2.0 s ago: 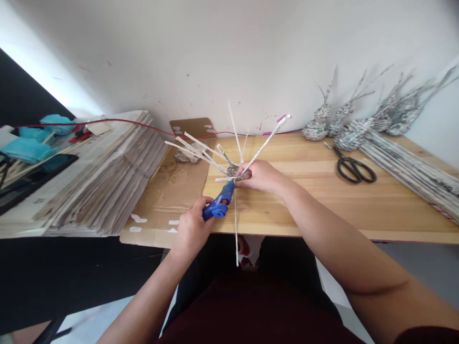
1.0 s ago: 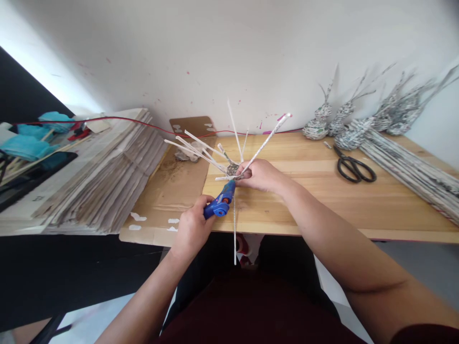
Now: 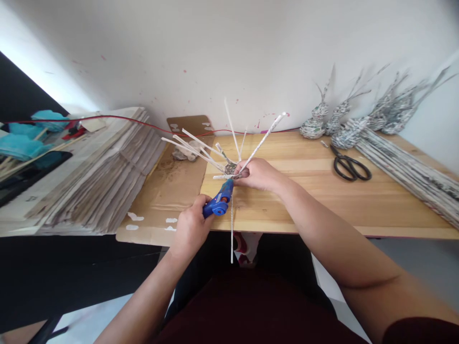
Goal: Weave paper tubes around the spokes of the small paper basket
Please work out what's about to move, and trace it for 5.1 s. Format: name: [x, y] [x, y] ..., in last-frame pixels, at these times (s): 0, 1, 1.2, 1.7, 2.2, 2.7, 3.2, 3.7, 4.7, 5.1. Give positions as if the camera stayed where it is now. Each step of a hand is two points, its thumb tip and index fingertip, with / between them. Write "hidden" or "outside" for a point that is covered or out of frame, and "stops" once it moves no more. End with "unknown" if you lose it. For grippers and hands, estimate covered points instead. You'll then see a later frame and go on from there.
blue hot glue gun: [220, 201] [221, 200] [220, 201] [164, 202] [160, 194] stops
left hand: [213, 208]/[210, 205] [213, 209]/[211, 204] [211, 211]/[209, 204] [157, 214]/[147, 195] [157, 204]/[150, 190] [227, 186]/[233, 179] [227, 181]/[231, 178] [227, 175]/[231, 176] [232, 169]/[232, 172] [233, 164]/[234, 165]
right hand: [231, 185]/[237, 180] [232, 185]/[236, 180] [233, 186]/[236, 179] [236, 184]/[235, 179] [237, 181]/[235, 178] [237, 178]/[235, 177] [237, 177]/[233, 178] [240, 179]/[234, 182] [237, 174]/[238, 177] [236, 174]/[239, 174]

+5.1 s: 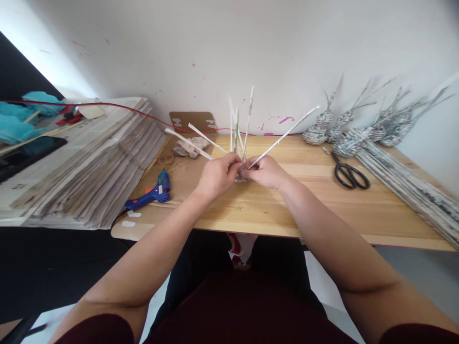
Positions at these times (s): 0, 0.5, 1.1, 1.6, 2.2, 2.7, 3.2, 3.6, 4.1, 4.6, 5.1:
small woven paper basket with long spokes: [241, 173] [242, 166] [242, 169] [243, 170] [240, 166] [237, 159] [235, 162] [229, 158] [228, 158] [236, 164] [236, 167]
left hand: [238, 164]/[238, 165] [234, 145]/[233, 159] [239, 165]/[233, 168] [239, 164]/[236, 168] [226, 151]/[230, 154] [238, 163]/[235, 146] [241, 172]/[242, 151] [236, 165]/[235, 148] [239, 167]/[223, 151] [235, 162]/[237, 159] [238, 164]/[235, 161]
right hand: [240, 174]/[243, 174] [245, 163]/[253, 164] [242, 162]/[248, 167] [241, 163]/[248, 168] [243, 159]/[250, 165] [246, 152]/[250, 161] [244, 157]/[249, 165] [252, 141]/[244, 151] [238, 161]/[241, 149] [239, 159]/[244, 159] [238, 163]/[241, 163]

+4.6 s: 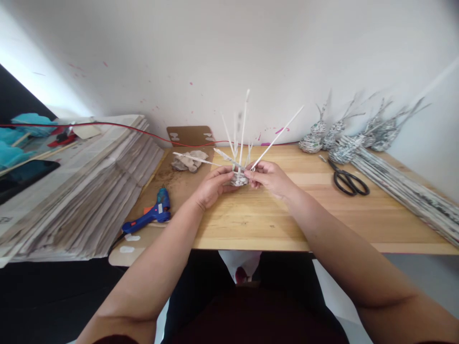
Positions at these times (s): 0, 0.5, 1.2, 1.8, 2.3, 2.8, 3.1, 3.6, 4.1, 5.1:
small woven paper basket with long spokes: [239, 178] [238, 180] [237, 180] [238, 182] [239, 178] [235, 186] stops
left hand: [238, 176]/[239, 172] [241, 178]/[237, 174] [242, 182]/[237, 179] [235, 169]/[229, 171] [232, 169]/[225, 152] [232, 171]/[216, 148] [231, 174]/[228, 165] [235, 171]/[227, 171] [232, 172]/[220, 161] [235, 180]/[232, 184]
right hand: [242, 174]/[246, 173] [240, 177]/[243, 176] [240, 174]/[243, 176] [239, 180]/[245, 179] [242, 175]/[243, 173] [238, 182]/[238, 180] [239, 179]/[241, 179] [238, 174]/[246, 181] [236, 183]/[241, 184] [240, 184]/[244, 182]

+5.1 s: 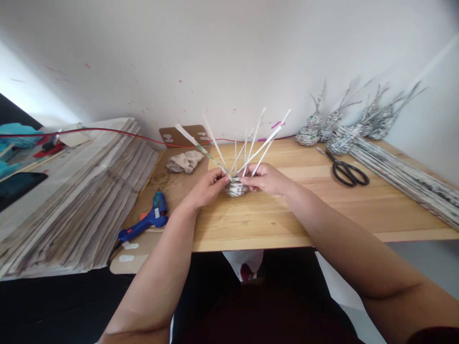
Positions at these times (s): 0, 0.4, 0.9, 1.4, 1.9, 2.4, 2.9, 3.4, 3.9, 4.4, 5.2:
left hand: [232, 178]/[229, 183] [232, 178]/[223, 183] [229, 173]/[222, 182] [218, 160]/[223, 174] [231, 180]/[230, 175] [238, 186]/[234, 176] [235, 178]/[229, 177] [235, 176]/[228, 175] [236, 177]/[228, 176] [233, 174]/[226, 173] [237, 179]/[231, 176]
right hand: [238, 182]/[242, 181] [241, 181]/[244, 182] [242, 180]/[242, 180] [241, 181]/[239, 181] [241, 184]/[240, 182] [239, 182]/[242, 183] [238, 177]/[241, 179] [238, 182]/[239, 178] [235, 183]/[238, 181] [244, 161]/[246, 167] [238, 181]/[244, 186]

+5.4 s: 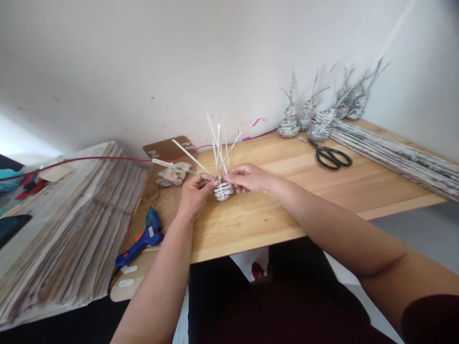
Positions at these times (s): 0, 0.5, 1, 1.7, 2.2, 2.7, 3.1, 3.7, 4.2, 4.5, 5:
small woven paper basket with long spokes: [223, 190] [216, 187] [212, 189] [217, 191] [217, 186] [221, 190] [223, 189] [225, 189] [224, 189] [225, 190] [222, 187]
left hand: [221, 183]/[214, 181] [208, 179]/[201, 178] [202, 178]/[199, 179] [211, 181]/[204, 179] [214, 180]/[214, 179] [218, 182]/[218, 182] [222, 182]/[219, 182] [222, 181]/[218, 182] [222, 182]/[221, 183] [223, 186]/[222, 185] [218, 183]/[215, 182]
right hand: [221, 180]/[230, 186] [230, 155]/[228, 169] [224, 170]/[226, 174] [222, 188]/[225, 187] [224, 174]/[228, 160] [224, 185]/[224, 183] [222, 180]/[226, 179] [224, 177]/[226, 177] [222, 177]/[225, 178] [221, 176]/[224, 177] [231, 156]/[227, 172]

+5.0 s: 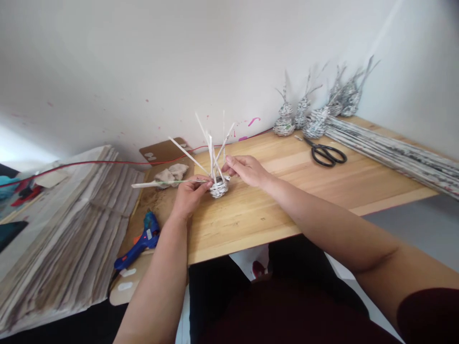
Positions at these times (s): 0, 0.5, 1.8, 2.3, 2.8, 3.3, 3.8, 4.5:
small woven paper basket with long spokes: [219, 187] [220, 188] [211, 187] [192, 179] [185, 181] [194, 173] [198, 174] [199, 173]
left hand: [214, 183]/[211, 182] [216, 185]/[212, 184] [209, 176]/[206, 185] [182, 165]/[187, 172] [177, 164]/[186, 165] [180, 165]/[183, 171] [184, 166]/[187, 175] [183, 167]/[187, 173]
right hand: [226, 156]/[223, 172] [220, 183]/[227, 185] [223, 163]/[228, 170] [221, 160]/[231, 169] [216, 172]/[226, 178] [207, 190]/[209, 194] [214, 177]/[232, 191] [293, 136]/[300, 149]

